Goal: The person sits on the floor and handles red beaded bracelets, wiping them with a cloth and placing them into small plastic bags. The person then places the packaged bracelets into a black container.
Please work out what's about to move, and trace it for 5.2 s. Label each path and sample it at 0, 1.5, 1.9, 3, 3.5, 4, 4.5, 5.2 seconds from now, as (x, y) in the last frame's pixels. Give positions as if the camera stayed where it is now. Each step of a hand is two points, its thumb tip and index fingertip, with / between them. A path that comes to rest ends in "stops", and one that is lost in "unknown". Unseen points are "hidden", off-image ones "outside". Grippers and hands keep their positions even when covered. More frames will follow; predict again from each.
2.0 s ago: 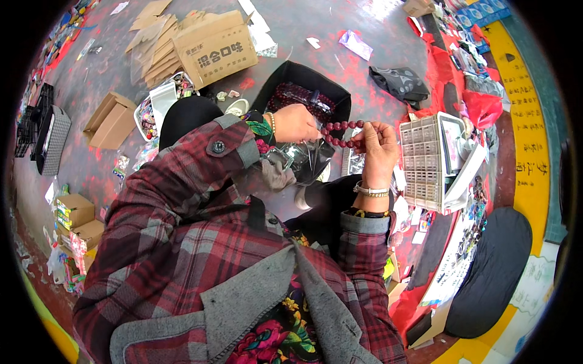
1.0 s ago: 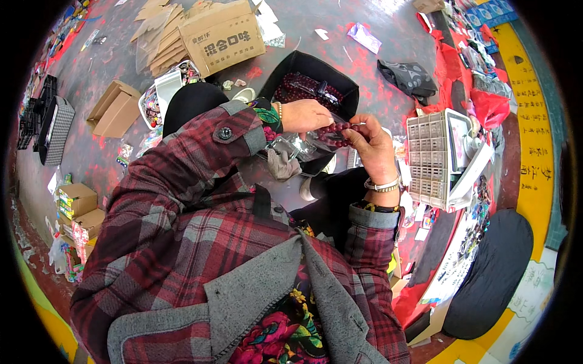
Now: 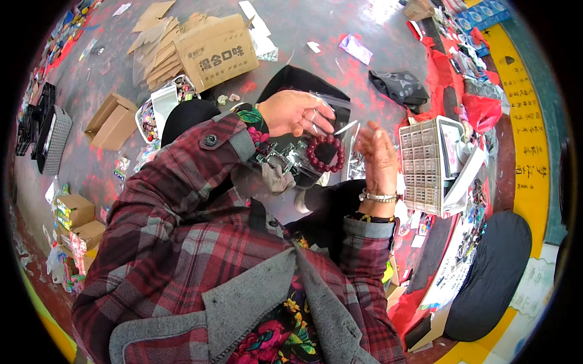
red beaded bracelet: (325, 154) (321, 144) (329, 134) (312, 98) (326, 144) (330, 144) (334, 140) (323, 151)
small clear plastic bag: (326, 141) (318, 145) (326, 126) (310, 97) (327, 127) (332, 133) (334, 134) (325, 134)
left hand: (319, 101)/(330, 116) (299, 93)/(304, 96) (301, 105)/(303, 111) (309, 100)/(318, 97) (325, 129)/(332, 135) (322, 118)/(334, 139) (323, 129)/(329, 138) (317, 109)/(322, 110)
right hand: (377, 132)/(369, 125) (338, 149)/(344, 153) (347, 138)/(352, 144) (322, 132)/(317, 131) (363, 130)/(348, 115) (357, 129)/(354, 122) (358, 128)/(353, 122) (345, 133)/(341, 125)

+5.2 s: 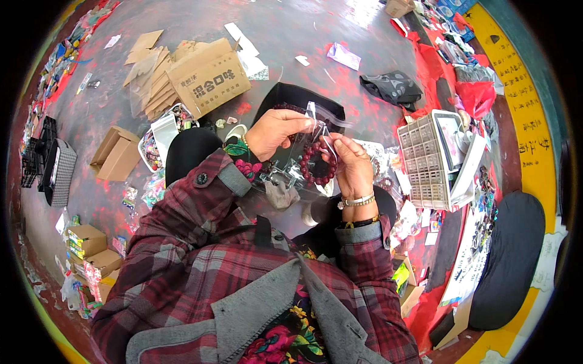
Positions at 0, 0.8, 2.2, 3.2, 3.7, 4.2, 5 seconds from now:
red beaded bracelet: (319, 163) (310, 155) hidden (299, 127) stops
small clear plastic bag: (319, 146) (315, 139) (323, 146) (297, 112) (302, 115) (301, 118) (296, 105)
left hand: (307, 123)/(313, 123) (307, 117)/(318, 117) (320, 141)/(331, 132) (274, 95)/(286, 92) (280, 102)/(290, 100) (279, 104)/(289, 100) (264, 87)/(275, 83)
right hand: (338, 142)/(333, 135) (343, 135)/(333, 133) (336, 137)/(338, 137) (390, 123)/(385, 124) (339, 168)/(339, 169) (298, 172)/(304, 157) (338, 134)/(329, 129)

